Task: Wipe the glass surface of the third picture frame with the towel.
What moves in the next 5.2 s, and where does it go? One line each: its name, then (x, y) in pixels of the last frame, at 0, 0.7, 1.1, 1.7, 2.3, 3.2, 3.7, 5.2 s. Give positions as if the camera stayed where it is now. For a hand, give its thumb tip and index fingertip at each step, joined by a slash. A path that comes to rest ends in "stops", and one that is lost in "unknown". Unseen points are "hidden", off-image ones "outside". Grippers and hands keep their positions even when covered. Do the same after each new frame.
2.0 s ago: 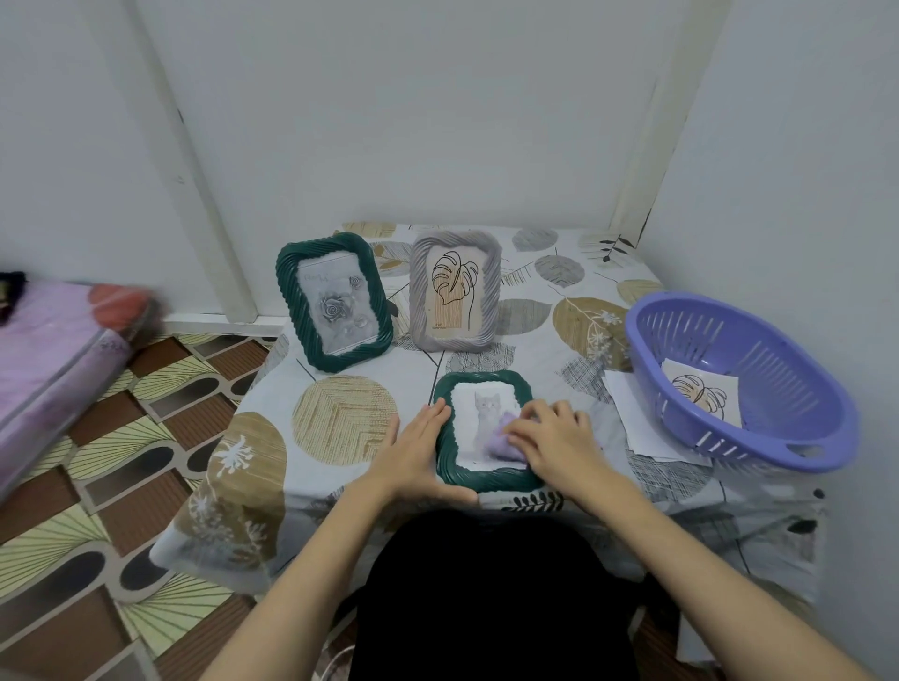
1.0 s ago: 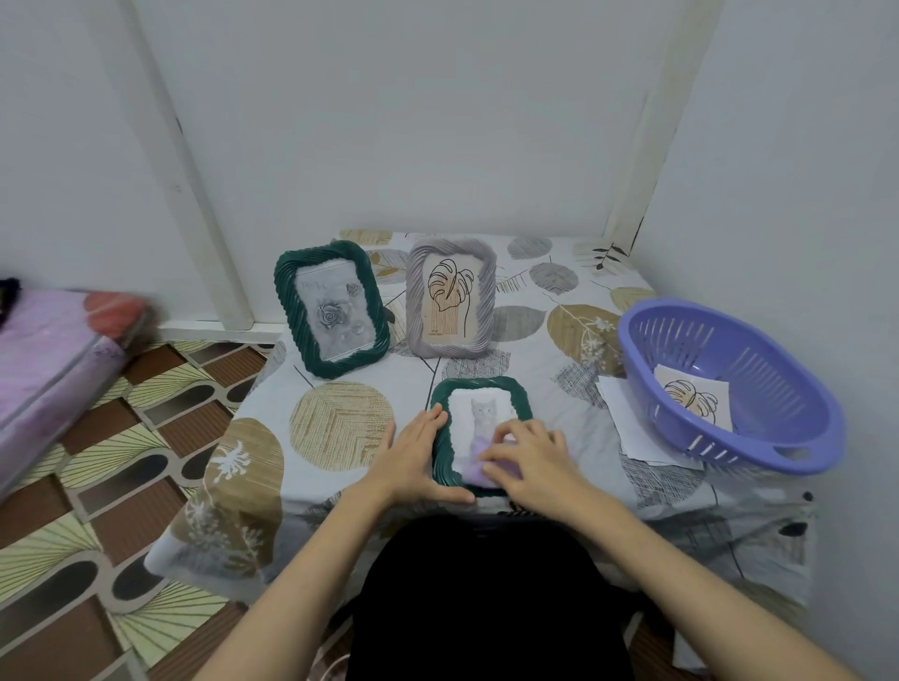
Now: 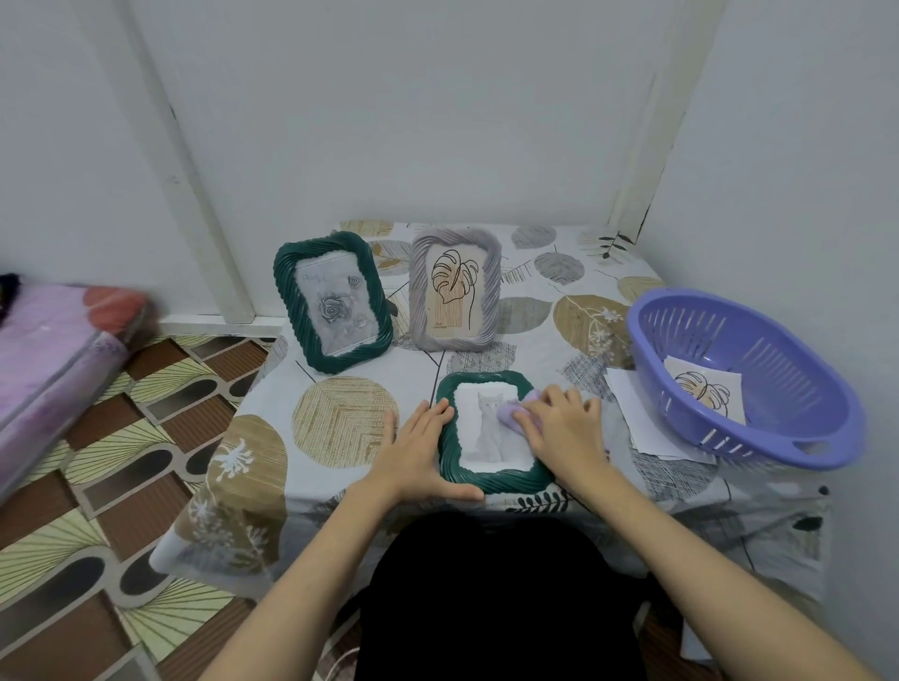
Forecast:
green picture frame with cat drawing: (492, 431) (492, 431) (492, 431) (492, 431) (492, 431) (492, 431) (490, 431) (540, 337)
small lilac towel: (517, 416) (490, 396) (496, 401) (501, 411) (514, 430) (561, 438) (390, 422) (345, 419)
left hand: (485, 497)/(452, 406) (484, 497)/(454, 405) (482, 497)/(455, 404) (483, 496)/(447, 395) (486, 503)/(445, 397) (493, 472)/(448, 394) (401, 418)/(385, 366) (518, 341)/(490, 234)
right hand: (521, 412)/(529, 422) (489, 405)/(495, 389) (507, 434)/(508, 423) (509, 432)/(513, 418) (512, 440)/(505, 431) (548, 451)/(548, 405) (512, 436)/(514, 396) (582, 336)/(632, 243)

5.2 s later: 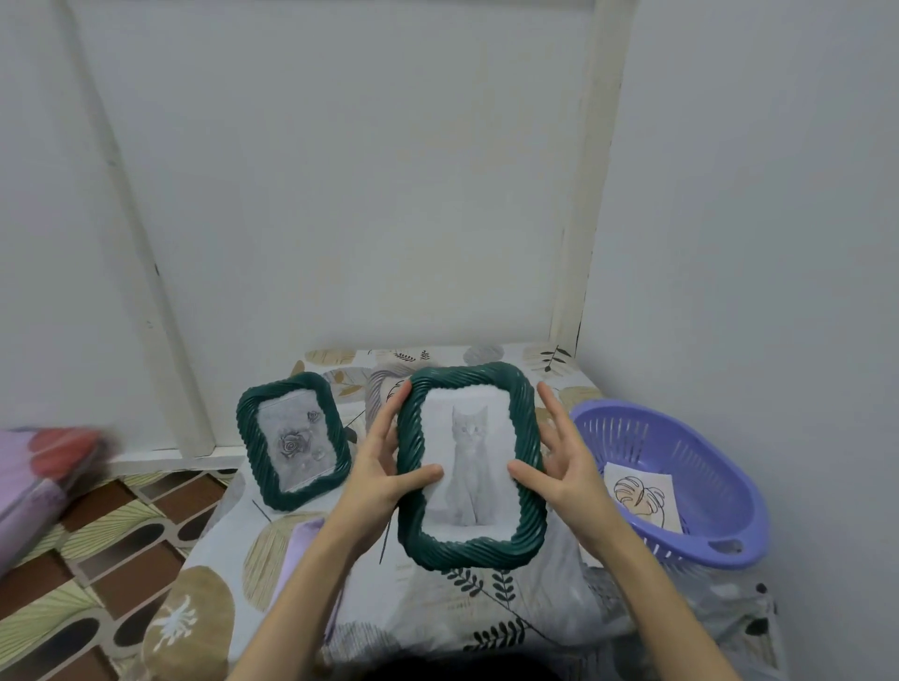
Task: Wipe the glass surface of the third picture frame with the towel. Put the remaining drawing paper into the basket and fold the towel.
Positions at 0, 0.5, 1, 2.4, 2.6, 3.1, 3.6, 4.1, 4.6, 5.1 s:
green picture frame with cat drawing: (471, 466) (512, 393) (513, 379) (553, 394) stops
purple plastic basket: (671, 482) (671, 482) (671, 482) (671, 482) (659, 484) (716, 419) (692, 428) (631, 478) (660, 471) (660, 471)
stack of white drawing papers: (591, 556) (591, 556) (591, 556) (591, 556) (591, 556) (614, 525) (622, 524) (493, 447) (518, 440) (567, 455)
left hand: (448, 473)/(420, 383) (489, 420)/(469, 341) (486, 416)/(478, 354) (567, 510)/(555, 486) (593, 527)/(556, 488) (610, 540)/(567, 483) (604, 543)/(610, 490) (489, 474)/(476, 411) (533, 472)/(487, 408) (553, 442)/(542, 419)
right hand: (504, 463)/(533, 383) (536, 400)/(554, 331) (533, 400)/(524, 352) (693, 473)/(692, 437) (723, 500)/(713, 458) (790, 466)/(792, 436) (768, 468)/(776, 437) (711, 502)/(705, 462) (538, 446)/(542, 402) (581, 449)/(574, 435)

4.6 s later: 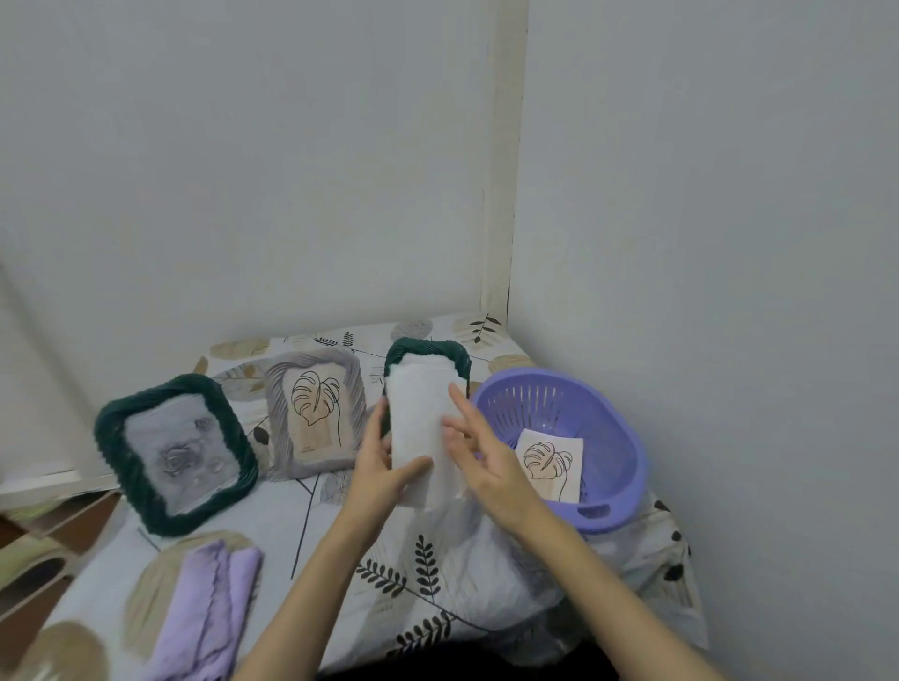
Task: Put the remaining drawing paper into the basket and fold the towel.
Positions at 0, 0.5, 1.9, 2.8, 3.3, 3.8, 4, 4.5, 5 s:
small lilac towel: (207, 612) (207, 612) (207, 612) (247, 588) (222, 602) (261, 587) (267, 589) (231, 604) (210, 608)
stack of white drawing papers: (426, 428) (482, 436) (559, 464) stops
left hand: (444, 461)/(394, 395) (465, 425)/(455, 400) (509, 468)/(487, 429) (235, 607)/(183, 599) (85, 616)/(72, 592) (153, 600)/(150, 573) (215, 565)/(215, 581) (177, 590)/(153, 579) (159, 604)/(170, 577)
right hand: (442, 434)/(446, 385) (494, 429)/(487, 415) (647, 456)/(635, 440) (267, 604)/(241, 583) (227, 602)/(253, 549) (259, 578)/(299, 524) (283, 558)/(288, 537) (191, 608)/(197, 551) (158, 645)/(185, 570)

